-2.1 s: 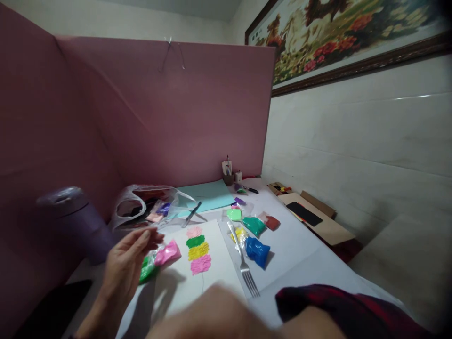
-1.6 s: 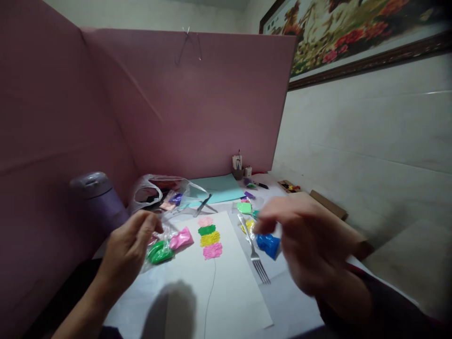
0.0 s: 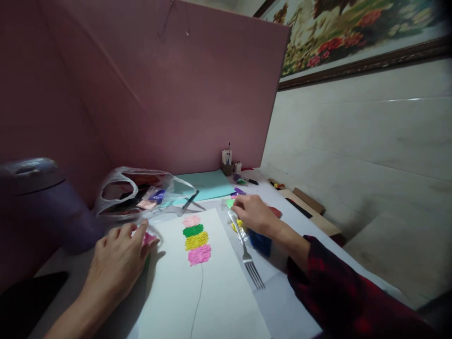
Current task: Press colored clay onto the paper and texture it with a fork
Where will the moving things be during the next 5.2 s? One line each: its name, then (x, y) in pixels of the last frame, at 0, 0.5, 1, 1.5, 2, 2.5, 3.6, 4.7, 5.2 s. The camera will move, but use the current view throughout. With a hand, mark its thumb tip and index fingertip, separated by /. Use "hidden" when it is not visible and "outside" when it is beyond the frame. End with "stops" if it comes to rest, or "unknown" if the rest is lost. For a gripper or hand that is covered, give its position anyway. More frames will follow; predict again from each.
metal fork: (244, 251) (250, 257) (224, 226) (235, 235) (235, 224) (230, 219) (230, 220) (236, 218) (231, 221)
left hand: (150, 236)/(146, 223) (152, 236)/(154, 223) (178, 237)/(184, 238) (200, 241)/(201, 247) (189, 233)/(189, 242) (179, 229)/(179, 234) stops
right hand: (235, 207)/(235, 211) (243, 228)/(234, 218) (221, 207)/(224, 202) (208, 242)/(207, 242) (212, 230)/(211, 230) (220, 234)/(217, 232) (218, 234)/(215, 236) (224, 228)/(220, 228) (221, 234)/(218, 235)

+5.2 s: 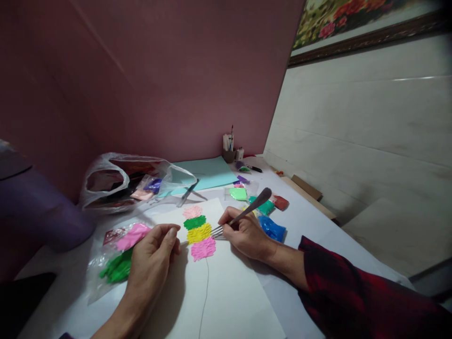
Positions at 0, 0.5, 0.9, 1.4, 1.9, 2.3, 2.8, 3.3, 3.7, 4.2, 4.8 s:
metal fork: (241, 216) (245, 215) (268, 231) (252, 226) (266, 264) (236, 248) (135, 237) (141, 240) (141, 240) (140, 235) (143, 233)
left hand: (181, 227)/(181, 230) (181, 227)/(180, 229) (182, 239)/(182, 231) (184, 238)/(185, 232) (202, 253)/(214, 248) (202, 259)/(218, 255) (176, 236)/(175, 235) (179, 236)/(179, 236) (181, 236)/(180, 232) (177, 240)/(174, 238) (176, 239)/(177, 240)
right hand: (226, 227)/(223, 229) (229, 224)/(226, 225) (232, 219)/(223, 204) (227, 227)/(216, 225) (215, 257)/(214, 246) (220, 261)/(212, 263) (221, 208)/(217, 219) (218, 212)/(215, 222) stops

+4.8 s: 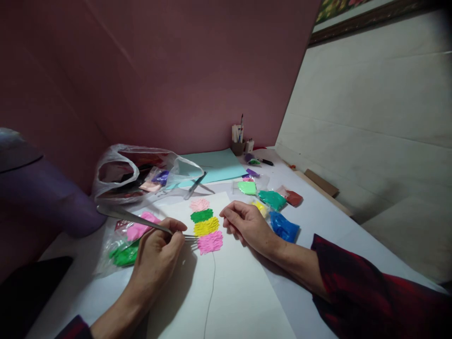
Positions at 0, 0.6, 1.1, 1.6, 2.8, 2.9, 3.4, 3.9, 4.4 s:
metal fork: (150, 224) (157, 220) stops

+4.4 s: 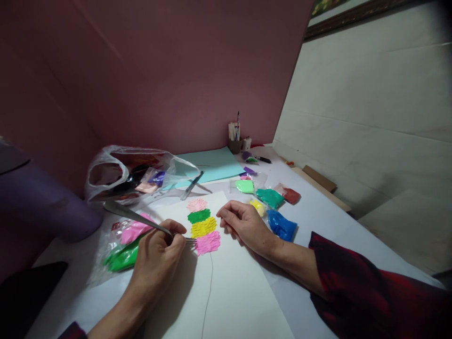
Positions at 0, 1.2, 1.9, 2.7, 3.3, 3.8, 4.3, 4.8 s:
metal fork: (152, 224) (151, 224) (140, 223) (135, 225) (139, 234) (143, 233) (141, 233) (124, 249)
left hand: (180, 234)/(183, 237) (179, 235)/(182, 239) (175, 234)/(176, 233) (175, 229)/(176, 229) (184, 231)/(186, 229) (186, 231)/(187, 227) (184, 231)/(186, 228) (180, 232)/(180, 228)

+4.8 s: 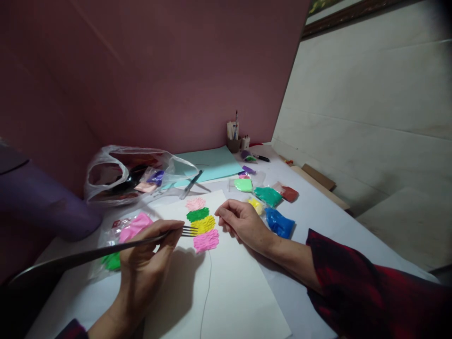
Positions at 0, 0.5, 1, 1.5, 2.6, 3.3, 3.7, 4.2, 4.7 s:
metal fork: (124, 247) (131, 230) (150, 218) (154, 218) (137, 218) (146, 229) (150, 229) stops
left hand: (178, 231)/(179, 227) (177, 232)/(179, 231) (183, 232)/(185, 232) (183, 233)/(186, 233) (175, 231)/(175, 230) (180, 244)/(185, 247) stops

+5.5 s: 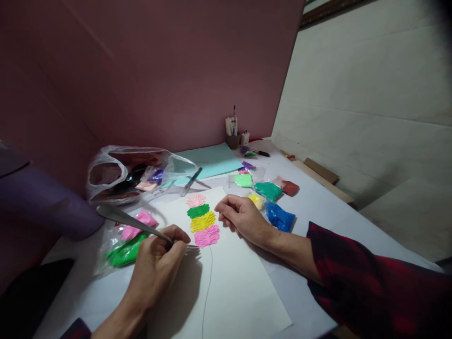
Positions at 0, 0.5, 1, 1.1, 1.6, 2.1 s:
metal fork: (150, 230) (152, 229) (144, 227) (144, 227) (121, 245) (127, 251)
left hand: (184, 243)/(187, 250) (186, 242)/(188, 249) (181, 241)/(184, 247) (181, 242)/(184, 247) (182, 233)/(185, 233) (185, 233)/(187, 229)

